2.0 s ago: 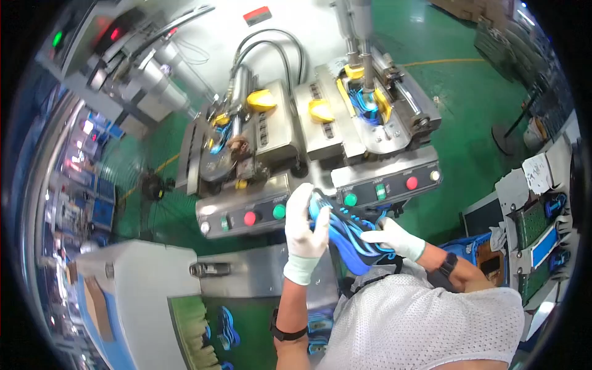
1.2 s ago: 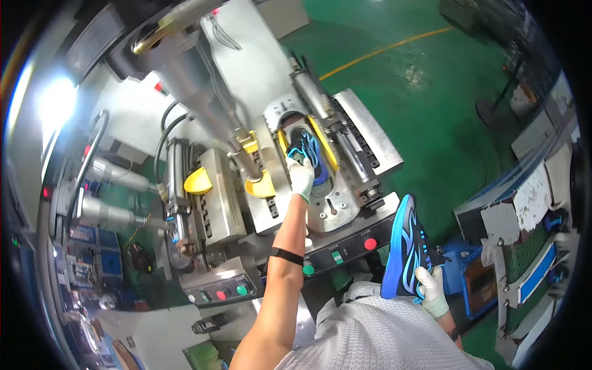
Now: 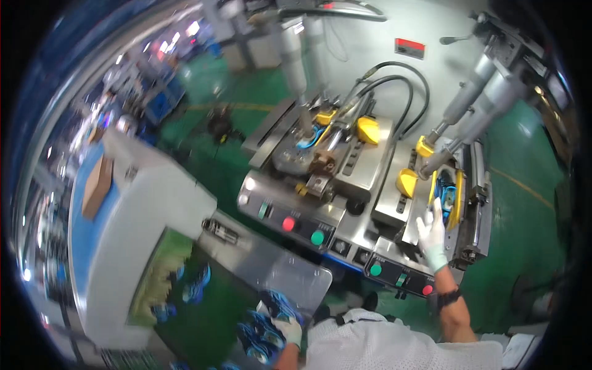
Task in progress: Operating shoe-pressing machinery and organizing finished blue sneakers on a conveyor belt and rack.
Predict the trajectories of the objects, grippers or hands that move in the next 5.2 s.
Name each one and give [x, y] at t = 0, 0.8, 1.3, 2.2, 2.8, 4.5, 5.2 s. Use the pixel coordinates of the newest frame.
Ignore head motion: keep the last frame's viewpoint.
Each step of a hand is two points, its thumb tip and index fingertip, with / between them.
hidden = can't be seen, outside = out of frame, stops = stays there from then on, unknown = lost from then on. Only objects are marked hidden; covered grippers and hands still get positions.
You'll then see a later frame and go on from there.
blue and black sneaker: [281, 309] [267, 301] [342, 313] hidden hidden hidden hidden
blue and black sneaker: [265, 328] [268, 319] [324, 300] outside hidden hidden hidden
blue and black sneaker: [311, 137] [311, 137] [311, 137] [311, 137] [311, 137] [311, 137] [313, 155]
blue and black sneaker: [196, 283] [196, 283] [196, 283] [196, 283] [196, 283] [289, 271] [400, 245]
left hand: [291, 317]/[271, 318] [291, 325]/[268, 328] [324, 319]/[319, 307] outside [355, 313]/[351, 308] [252, 267]/[250, 246] [318, 153]/[304, 140]
right hand: [417, 221]/[435, 202] [286, 317]/[292, 296] [346, 322]/[348, 321] unknown

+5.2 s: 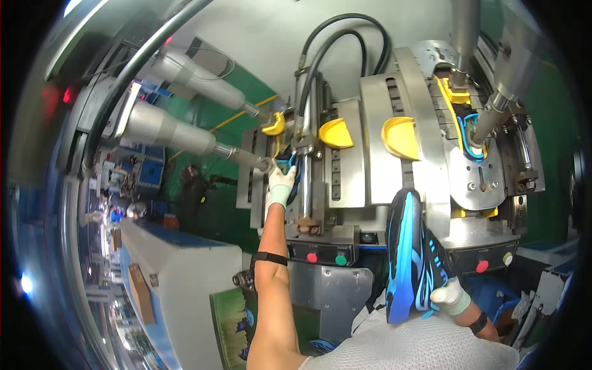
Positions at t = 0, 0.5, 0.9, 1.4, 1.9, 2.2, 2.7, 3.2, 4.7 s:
blue and black sneaker: [471, 134] [471, 134] [471, 134] [471, 134] [471, 134] [471, 134] hidden hidden [452, 132]
blue and black sneaker: [288, 173] [276, 174] [287, 282] [337, 337] [332, 330] [330, 331] [343, 331] [343, 331] hidden
blue and black sneaker: [413, 257] [380, 255] [279, 219] [302, 157] [300, 153] [275, 159] stops
blue and black sneaker: [254, 358] [254, 358] [254, 358] [254, 358] [254, 358] [254, 358] [254, 358] [262, 354] [512, 302]
left hand: [291, 169]/[271, 163] [270, 177]/[252, 169] [288, 293]/[271, 287] [345, 337]/[338, 343] [343, 330]/[332, 341] [337, 331]/[326, 339] [269, 355]/[260, 362] [261, 354]/[261, 355] [454, 147]/[429, 132]
right hand: [427, 295]/[417, 253] [396, 285]/[397, 244] [293, 212]/[290, 208] [291, 152]/[299, 144] [282, 145]/[287, 144] [315, 246]/[298, 229] [369, 264]/[348, 252] [398, 294]/[400, 276] [503, 320]/[508, 292]

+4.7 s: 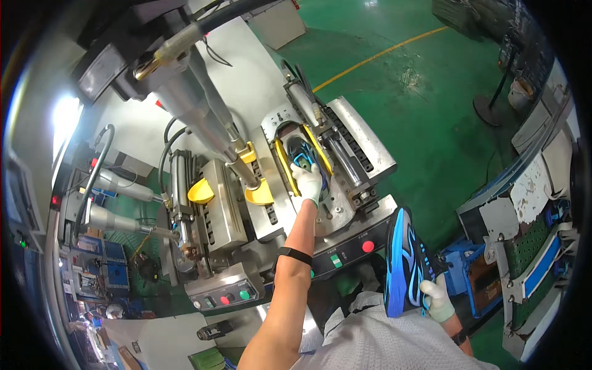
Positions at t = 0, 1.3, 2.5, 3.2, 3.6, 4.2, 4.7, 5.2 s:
blue and black sneaker: [302, 155] [290, 335] [271, 348] [396, 328] [531, 318] [552, 281] hidden hidden
blue and black sneaker: hidden hidden [301, 355] [360, 316] [516, 268] [541, 242] hidden hidden
blue and black sneaker: [407, 264] [302, 165] [285, 167] stops
left hand: [315, 165]/[290, 165] [314, 340]/[300, 344] [316, 354]/[308, 357] [361, 326]/[352, 328] [495, 283]/[503, 256] [522, 261]/[522, 238] [284, 330]/[288, 329] outside
right hand: [422, 283]/[422, 255] [305, 161]/[313, 152] [296, 347]/[289, 336] [399, 325]/[413, 305] [519, 320]/[532, 313] unknown

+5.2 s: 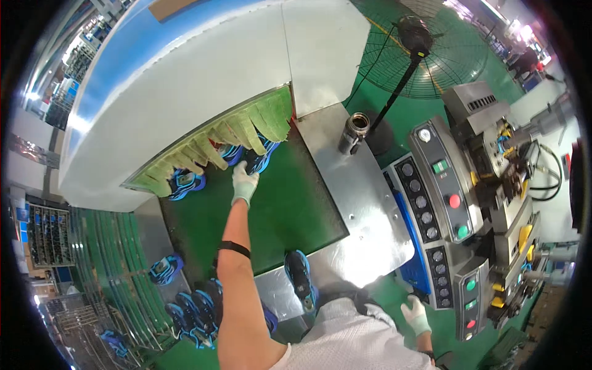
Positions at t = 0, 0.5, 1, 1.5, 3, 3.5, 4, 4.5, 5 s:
blue and black sneaker: [503, 143] [503, 143] [503, 143] [503, 143] [347, 247] [318, 269] [325, 260] [329, 272] [329, 272]
blue and black sneaker: [259, 155] [270, 159] [362, 261] [489, 273] [483, 152] [473, 151] [496, 142] stops
blue and black sneaker: [187, 184] [187, 184] [187, 184] [187, 184] [187, 184] [187, 184] [187, 184] [187, 184] [195, 193]
left hand: [257, 173]/[245, 162] [276, 174]/[260, 166] [350, 268]/[360, 248] [476, 192]/[479, 173] [346, 259]/[326, 248] [327, 285]/[310, 281] [342, 275]/[314, 269] [206, 210]/[189, 210] [187, 192]/[183, 191]
right hand: [402, 306]/[410, 297] [398, 306]/[404, 300] [367, 272]/[373, 241] [476, 287]/[470, 268] [484, 145]/[483, 145] [469, 141]/[470, 146] [449, 194]/[467, 173] [430, 240]/[443, 220] [400, 280]/[410, 268]

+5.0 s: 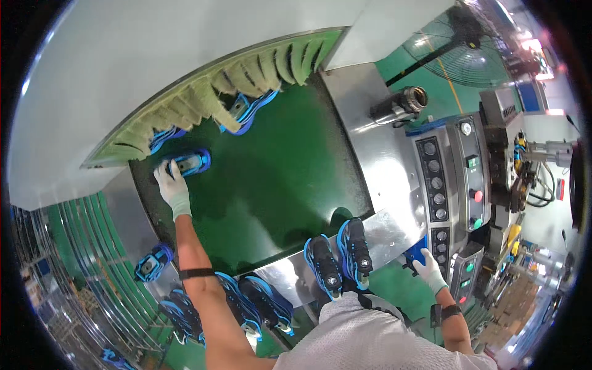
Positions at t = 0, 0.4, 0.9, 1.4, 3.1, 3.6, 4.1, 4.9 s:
blue and black sneaker: [355, 253] [355, 253] [355, 253] hidden hidden hidden [371, 243] outside
blue and black sneaker: [510, 267] [510, 267] [510, 267] [510, 267] [415, 232] [403, 244] [402, 256] outside
blue and black sneaker: [186, 165] [306, 214] [483, 300] [474, 329] [513, 265] stops
left hand: [174, 162]/[167, 162] [290, 200]/[286, 193] [488, 295]/[501, 289] [497, 262]/[501, 245] [372, 248]/[368, 238] [362, 266]/[341, 247] [361, 270]/[350, 255] [421, 368]/[427, 365]
right hand: [415, 262]/[423, 250] [391, 271]/[401, 249] [461, 292]/[458, 282] [460, 335]/[461, 324] [471, 261]/[486, 256] [392, 260]/[405, 242] [393, 255]/[390, 246] outside

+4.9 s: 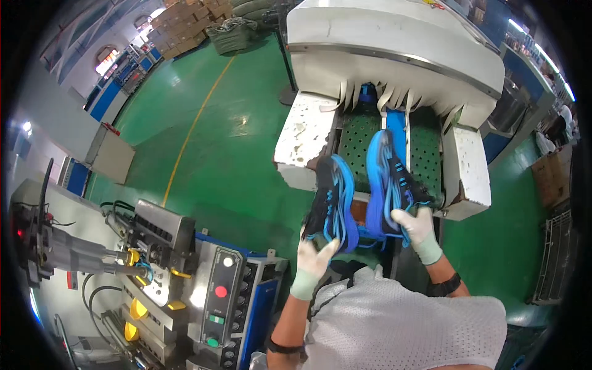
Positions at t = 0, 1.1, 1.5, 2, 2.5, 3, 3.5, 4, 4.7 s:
blue and black sneaker: [141, 357] [141, 357] [141, 357] [141, 357] [141, 357] [141, 357] [157, 351] [148, 359] outside
blue and black sneaker: outside outside outside outside outside outside [173, 340] [172, 345] [159, 335]
left hand: [334, 242]/[321, 222] outside outside outside outside outside [157, 348]/[151, 355] [151, 363]/[147, 369] outside
right hand: [393, 214]/[397, 198] outside unknown

